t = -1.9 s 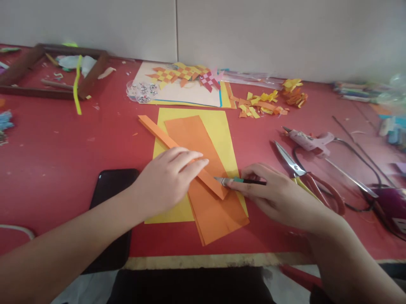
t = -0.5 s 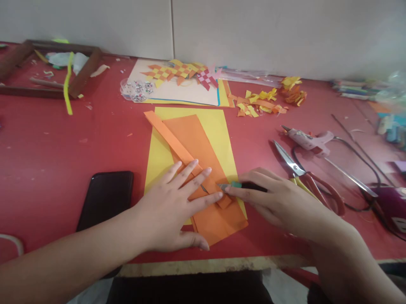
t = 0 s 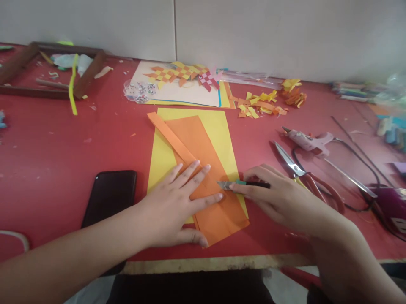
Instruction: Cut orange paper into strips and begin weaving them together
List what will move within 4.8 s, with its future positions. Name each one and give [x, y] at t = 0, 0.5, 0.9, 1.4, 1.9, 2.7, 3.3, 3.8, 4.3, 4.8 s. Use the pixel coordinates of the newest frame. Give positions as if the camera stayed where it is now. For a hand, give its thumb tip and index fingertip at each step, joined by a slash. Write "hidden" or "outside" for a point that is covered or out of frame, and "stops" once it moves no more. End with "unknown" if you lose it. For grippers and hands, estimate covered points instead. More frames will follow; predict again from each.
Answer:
green and black utility knife: [241, 183] [240, 182] [239, 182] [237, 185] [235, 180] [236, 181] [244, 196] [246, 198] [240, 200] [235, 194]
folded orange paper strip: [188, 159] [187, 159] [187, 159] [187, 158] [187, 157] [188, 159] [190, 160] [190, 162] [197, 175] [195, 175]
left hand: [209, 245]/[222, 195] [209, 248]/[223, 195] [211, 251]/[223, 195] [210, 252]/[223, 196] [211, 255]/[223, 195] [213, 246]/[222, 193] [198, 178]/[207, 175] [199, 174]/[206, 174] [205, 198]/[212, 172] [210, 194]/[199, 163]
right hand: [252, 192]/[228, 187] [250, 192]/[227, 185] [248, 193]/[225, 186] [250, 192]/[227, 184] [241, 190]/[221, 183] [246, 189]/[224, 183] [251, 199]/[228, 190] [252, 200]/[229, 190] [244, 206]/[222, 200] [236, 203]/[220, 200]

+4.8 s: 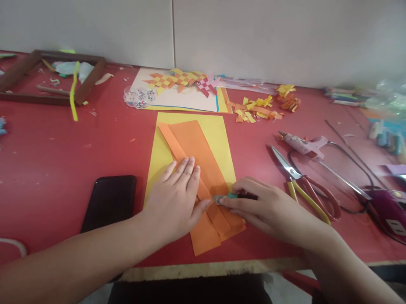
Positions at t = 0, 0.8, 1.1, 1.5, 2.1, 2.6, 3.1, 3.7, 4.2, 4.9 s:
green and black utility knife: [233, 198] [229, 195] [229, 196] [256, 186] [242, 207] [229, 187] [222, 183] [226, 180] [254, 172] [284, 165]
left hand: [208, 198]/[197, 167] [206, 198]/[198, 166] [207, 198]/[198, 165] [209, 199]/[202, 165] [205, 183]/[203, 193] [206, 184]/[200, 191] [200, 179]/[189, 190] [204, 174]/[192, 185] [208, 204]/[206, 190] [205, 193]/[214, 197]
right hand: [234, 207]/[219, 204] [231, 205]/[215, 200] [231, 205]/[216, 201] [258, 191]/[242, 182] [230, 197]/[229, 203] [214, 187]/[229, 199] [211, 183]/[228, 193] [212, 179]/[223, 191] [247, 177]/[230, 163] [278, 169]/[279, 135]

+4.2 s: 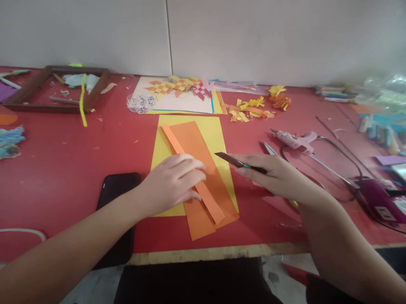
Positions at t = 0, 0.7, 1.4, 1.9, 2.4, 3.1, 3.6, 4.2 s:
green and black utility knife: [245, 165] [268, 156] [271, 164] [232, 182] [231, 180] stops
folded orange paper strip: [193, 175] [194, 172] [193, 170] [192, 167] stops
left hand: [204, 195]/[203, 183] [202, 186]/[210, 189] [199, 178]/[205, 177] [201, 183]/[208, 183] [209, 234]/[207, 175] [208, 223]/[208, 178] [205, 236]/[208, 182] [206, 237]/[210, 183]
right hand: [238, 170]/[224, 159] [265, 161]/[262, 130] [265, 172]/[266, 155] [235, 188]/[221, 187] [236, 185]/[216, 184] [237, 184]/[218, 185] stops

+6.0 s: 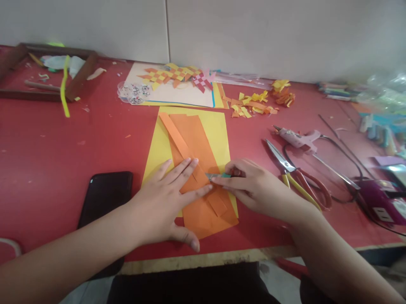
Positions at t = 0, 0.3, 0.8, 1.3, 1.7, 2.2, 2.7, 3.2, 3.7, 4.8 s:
folded orange paper strip: [192, 165] [192, 165] [192, 165] [193, 167] [194, 169] [194, 177] [194, 178] [194, 177] hidden [193, 177]
right hand: [228, 182]/[211, 182] [225, 181]/[208, 181] [226, 180]/[210, 178] [226, 178]/[209, 177] [229, 182]/[214, 184] [229, 189]/[209, 187] [223, 189]/[205, 187] [225, 186]/[206, 185] [228, 185]/[210, 185] [224, 181]/[207, 180]

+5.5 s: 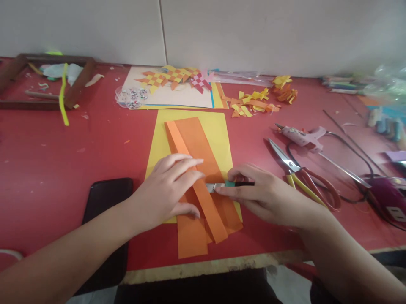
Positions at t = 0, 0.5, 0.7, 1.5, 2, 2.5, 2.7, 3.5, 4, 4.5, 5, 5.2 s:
green and black utility knife: [229, 185] [234, 183] [234, 181] [230, 187] [229, 194] [230, 195] [229, 200] [231, 186] [233, 197] [230, 185] [228, 188] [227, 187]
folded orange paper strip: [197, 180] [198, 174] [193, 166] [206, 184] [206, 192] [202, 192] [201, 194] [205, 181] [204, 179] [203, 179] [205, 188] [205, 189]
left hand: [204, 218]/[201, 178] [190, 168]/[195, 168] [193, 166]/[193, 165] [194, 188]/[202, 162] [203, 183]/[183, 147] [196, 176]/[187, 152] [198, 176]/[189, 152] [191, 178]/[203, 170] [192, 170]/[203, 168] [196, 175]/[202, 176] [197, 181]/[204, 173] [203, 182]/[201, 159]
right hand: [237, 191]/[214, 190] [244, 192]/[223, 190] [244, 190]/[225, 182] [239, 193]/[227, 199] [240, 201]/[221, 207] [239, 201]/[217, 205] [239, 208]/[216, 212] [239, 194]/[217, 194] [244, 203]/[223, 199] [237, 195]/[217, 191] [232, 197]/[213, 193] [231, 197]/[212, 193]

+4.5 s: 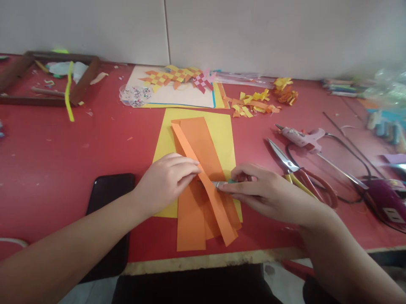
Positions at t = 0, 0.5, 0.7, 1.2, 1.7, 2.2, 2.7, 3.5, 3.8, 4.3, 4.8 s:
green and black utility knife: [230, 182] [228, 185] [227, 184] [224, 184] [225, 182] [225, 181] [227, 180] [224, 176] [226, 175] [221, 172] [224, 171]
folded orange paper strip: [203, 176] [205, 185] stops
left hand: [197, 172]/[202, 173] [198, 177]/[205, 170] [203, 179]/[201, 157] [203, 186]/[193, 152] stops
right hand: [236, 192]/[216, 188] [232, 194]/[213, 190] [231, 194]/[212, 190] [228, 193]/[210, 190] [230, 191]/[211, 189] [229, 189]/[209, 185] [234, 187]/[211, 181] [228, 184]/[210, 181] [232, 182]/[214, 180] [223, 179]/[207, 178] [228, 177]/[212, 176]

